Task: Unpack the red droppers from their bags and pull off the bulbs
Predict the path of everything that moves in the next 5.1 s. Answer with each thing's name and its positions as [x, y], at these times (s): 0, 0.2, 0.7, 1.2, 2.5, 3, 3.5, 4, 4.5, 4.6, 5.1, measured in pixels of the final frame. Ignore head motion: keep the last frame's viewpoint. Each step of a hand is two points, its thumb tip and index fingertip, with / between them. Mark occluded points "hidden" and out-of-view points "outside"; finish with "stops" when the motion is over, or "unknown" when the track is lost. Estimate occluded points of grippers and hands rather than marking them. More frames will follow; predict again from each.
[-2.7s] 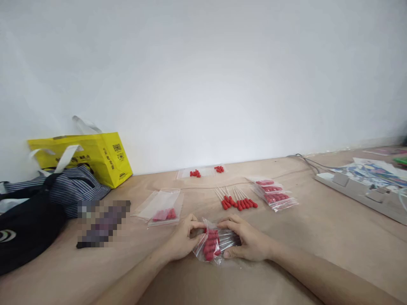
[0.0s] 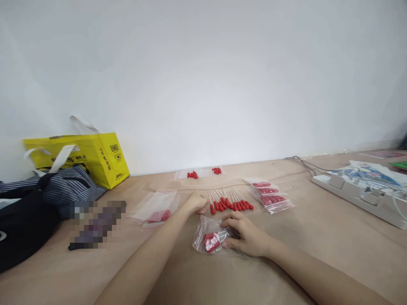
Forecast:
clear zip bag: [212, 236] [211, 237] [207, 237] [206, 240] [203, 241] [203, 243] [204, 242] [204, 244] [172, 198] [157, 197] [153, 204]
bunch of red-bulb droppers: [212, 242] [212, 243] [209, 243] [203, 239] [148, 244] [194, 208] [199, 207] [205, 206] stops
right hand: [223, 247]/[220, 230] [223, 247]/[219, 230] [220, 249]/[216, 231] [213, 241]/[216, 234] [219, 247]/[218, 233] [219, 247]/[217, 233] [219, 247]/[217, 233] [219, 248]/[216, 236] [221, 245]/[216, 235] [221, 245]/[217, 236] [177, 232]/[181, 229]

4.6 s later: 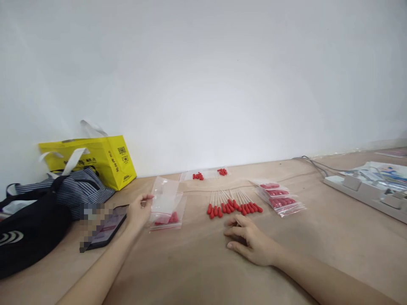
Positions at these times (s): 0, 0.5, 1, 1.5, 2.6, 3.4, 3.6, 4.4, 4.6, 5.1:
clear zip bag: [165, 198] [161, 206] stops
clear zip bag: [169, 215] [172, 212] [181, 240] [212, 251] [233, 256] [235, 264] [235, 270] [231, 275] [225, 264] [224, 248]
bunch of red-bulb droppers: hidden hidden [185, 242] [214, 257] [226, 256] [224, 260] [220, 259] [215, 261] [212, 254] [216, 251]
left hand: [153, 201]/[157, 200] [162, 211]/[165, 207] [164, 214]/[165, 207] [202, 249]/[201, 242] [219, 250]/[214, 228] [221, 252]/[210, 228] [216, 239]/[209, 224] [209, 236]/[207, 227] [206, 233]/[208, 234] [210, 245]/[211, 242]
right hand: [231, 248]/[225, 239] [185, 234]/[188, 231] [202, 242]/[202, 246] [232, 256]/[223, 250] [232, 281]/[217, 230] [218, 240]/[214, 247] [219, 235]/[215, 242] [217, 239]/[215, 241] [226, 253]/[222, 227] [233, 260]/[224, 241]

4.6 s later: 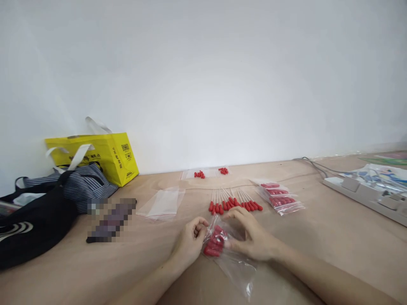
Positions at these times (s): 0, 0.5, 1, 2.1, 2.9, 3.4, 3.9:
clear zip bag: [228, 254] [224, 241] [223, 237] [221, 235] stops
bunch of red-bulb droppers: [213, 248] [217, 246] [216, 241] [198, 237] [178, 221] [207, 206] [207, 206]
left hand: [207, 229]/[209, 230] [211, 240]/[212, 237] [213, 237]/[219, 241] [199, 241]/[203, 235] [187, 217]/[178, 226] [212, 202]/[209, 202] [202, 204]/[202, 209]
right hand: [226, 247]/[223, 223] [233, 255]/[225, 236] [230, 239]/[229, 239] [237, 244]/[231, 233] stops

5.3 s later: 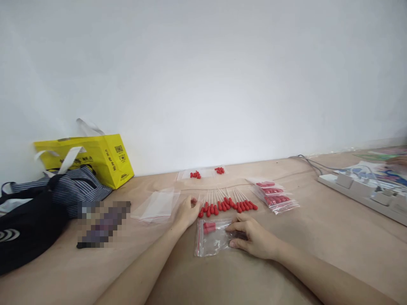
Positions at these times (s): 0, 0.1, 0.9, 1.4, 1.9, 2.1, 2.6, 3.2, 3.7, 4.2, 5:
clear zip bag: [214, 237] [214, 237] [216, 241] [215, 242] [216, 242] [216, 241] [216, 242] [218, 249] [218, 252] [214, 255] [212, 254]
pair of red-bulb droppers: [211, 227] [211, 227] [211, 229] [211, 230] [211, 230] [211, 230] [211, 230] [210, 238] [208, 242] [199, 249] [156, 218]
left hand: [198, 203]/[198, 204] [198, 206]/[198, 206] [195, 226]/[198, 212] [193, 218]/[192, 213] [198, 219]/[200, 209] [202, 215]/[201, 204] [192, 215]/[193, 210] [203, 242]/[207, 235] [207, 248]/[202, 247] [199, 251]/[196, 253] [157, 218]/[153, 216]
right hand: [231, 246]/[225, 236] [231, 245]/[225, 236] [234, 252]/[226, 239] [234, 253]/[227, 240] [234, 254]/[226, 239] [234, 253]/[226, 240] [235, 257]/[227, 241] [235, 273]/[221, 240] [236, 278]/[218, 239] [233, 271]/[220, 242] [236, 266]/[223, 239]

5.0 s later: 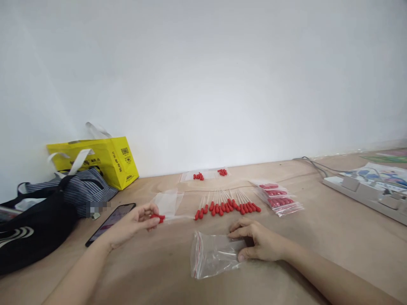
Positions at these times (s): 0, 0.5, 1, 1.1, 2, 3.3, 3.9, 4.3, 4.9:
clear zip bag: [216, 255] [215, 255] [215, 255] [215, 255] [221, 257] [164, 206] stops
clear zip bag: [268, 186] [268, 186] [268, 186] [268, 186] [268, 186] [245, 188] [207, 252] [205, 250] [207, 257]
pair of red-bulb droppers: [161, 218] [189, 211] [192, 212] stops
bunch of red-bulb droppers: hidden hidden hidden hidden hidden [242, 188] [212, 252] [211, 249] [213, 258]
left hand: [162, 219]/[158, 217] [194, 211]/[188, 210] [199, 211]/[195, 213] [197, 212]/[193, 213] [208, 257]/[212, 244] [169, 210]/[171, 201] [210, 271]/[213, 239] [209, 264]/[211, 234] [213, 238]/[228, 238]
right hand: [240, 268]/[226, 240] [240, 268]/[227, 242] [239, 268]/[227, 241] [239, 266]/[227, 241] [230, 268]/[216, 245] [250, 190]/[242, 185] [226, 239]/[231, 242] [220, 250]/[226, 251] [221, 251]/[226, 252]

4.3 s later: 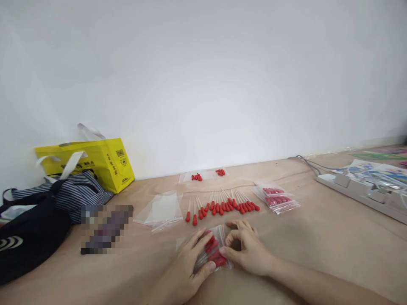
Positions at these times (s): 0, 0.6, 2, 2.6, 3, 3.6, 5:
clear zip bag: [207, 251] [209, 258] [206, 270] [210, 263] [213, 257] stops
bunch of red-bulb droppers: [213, 250] [215, 258] [215, 264] [217, 258] [219, 250] [227, 247] [246, 202]
left hand: [211, 265]/[212, 235] [214, 238]/[229, 238] [211, 242]/[215, 257] [210, 288]/[211, 242] [210, 276]/[214, 234] [209, 279]/[214, 237] [206, 278]/[212, 239]
right hand: [221, 251]/[228, 251] [223, 251]/[227, 252] [224, 249]/[229, 259] [232, 246]/[225, 254] [230, 266]/[225, 254] [235, 266]/[231, 253] [244, 204]/[239, 195]

